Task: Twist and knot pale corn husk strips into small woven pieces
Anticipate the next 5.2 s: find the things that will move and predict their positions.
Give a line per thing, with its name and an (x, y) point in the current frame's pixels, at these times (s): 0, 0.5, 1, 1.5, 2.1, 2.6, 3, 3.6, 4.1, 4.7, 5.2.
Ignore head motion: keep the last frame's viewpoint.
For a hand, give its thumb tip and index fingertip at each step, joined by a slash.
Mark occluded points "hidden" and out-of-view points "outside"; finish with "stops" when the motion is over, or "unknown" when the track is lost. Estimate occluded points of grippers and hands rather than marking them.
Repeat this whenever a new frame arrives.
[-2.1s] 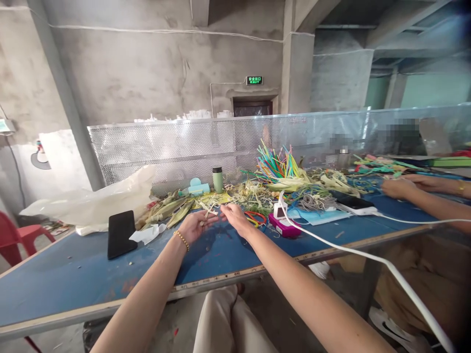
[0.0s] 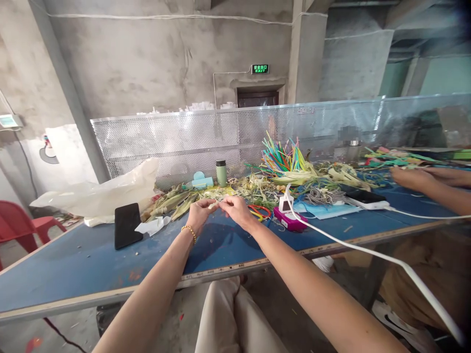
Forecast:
pale corn husk strip: (217, 204) (218, 202) (217, 202) (221, 205) (220, 204) (220, 208) (223, 212) (223, 213) (218, 209) (221, 208) (216, 215)
left hand: (222, 205)/(217, 203) (221, 204)/(218, 210) (220, 204)/(219, 210) (225, 209)/(220, 212) (224, 209)/(224, 207) (226, 211)/(220, 214) (224, 212)/(220, 216) (223, 215)/(222, 218) (222, 205)/(221, 208) (223, 211)/(224, 214) (225, 211)/(223, 215)

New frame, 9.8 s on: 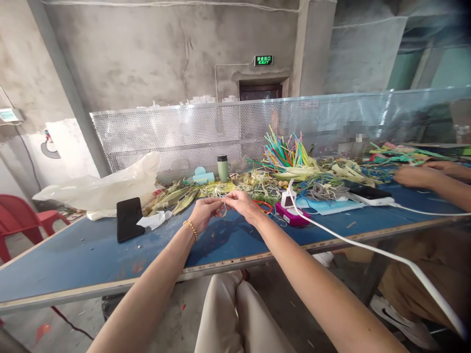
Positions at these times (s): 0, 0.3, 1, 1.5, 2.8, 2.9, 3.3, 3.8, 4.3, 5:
right hand: (221, 198)/(225, 202) (222, 198)/(227, 204) (222, 194)/(229, 200) (221, 199)/(228, 204) (220, 205)/(222, 210) (220, 205)/(223, 210) (219, 205)/(226, 211) (217, 205)/(226, 212) (221, 198)/(227, 201) (222, 199)/(225, 204)

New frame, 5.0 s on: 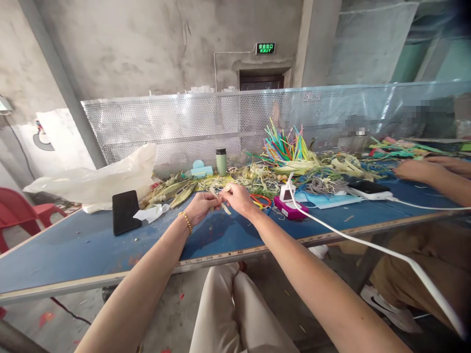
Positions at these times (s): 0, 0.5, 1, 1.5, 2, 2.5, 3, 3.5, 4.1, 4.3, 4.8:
right hand: (220, 193)/(223, 198) (220, 190)/(223, 194) (218, 193)/(223, 198) (220, 192)/(224, 197) (224, 186)/(227, 189) (229, 182)/(230, 189) (222, 193)/(224, 196) (223, 190)/(223, 192) (219, 195)/(222, 200) stops

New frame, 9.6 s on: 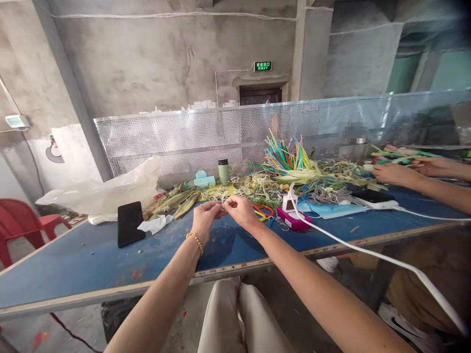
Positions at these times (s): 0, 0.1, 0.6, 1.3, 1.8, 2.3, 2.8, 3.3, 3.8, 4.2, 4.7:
left hand: (226, 204)/(222, 204) (225, 204)/(222, 204) (228, 205)/(223, 205) (225, 207)/(224, 207) (215, 204)/(214, 202) (215, 205)/(214, 203) (219, 206)/(218, 205) (222, 209)/(224, 211) (223, 214)/(225, 207) (228, 209)/(225, 211) (220, 207)/(218, 210)
right hand: (224, 206)/(225, 208) (224, 206)/(225, 209) (225, 205)/(226, 211) (222, 205)/(224, 210) (222, 206)/(221, 203) (223, 204)/(215, 208) (220, 206)/(216, 210) (224, 204)/(225, 209) (223, 208)/(225, 212) (223, 206)/(228, 212) (226, 196)/(223, 203)

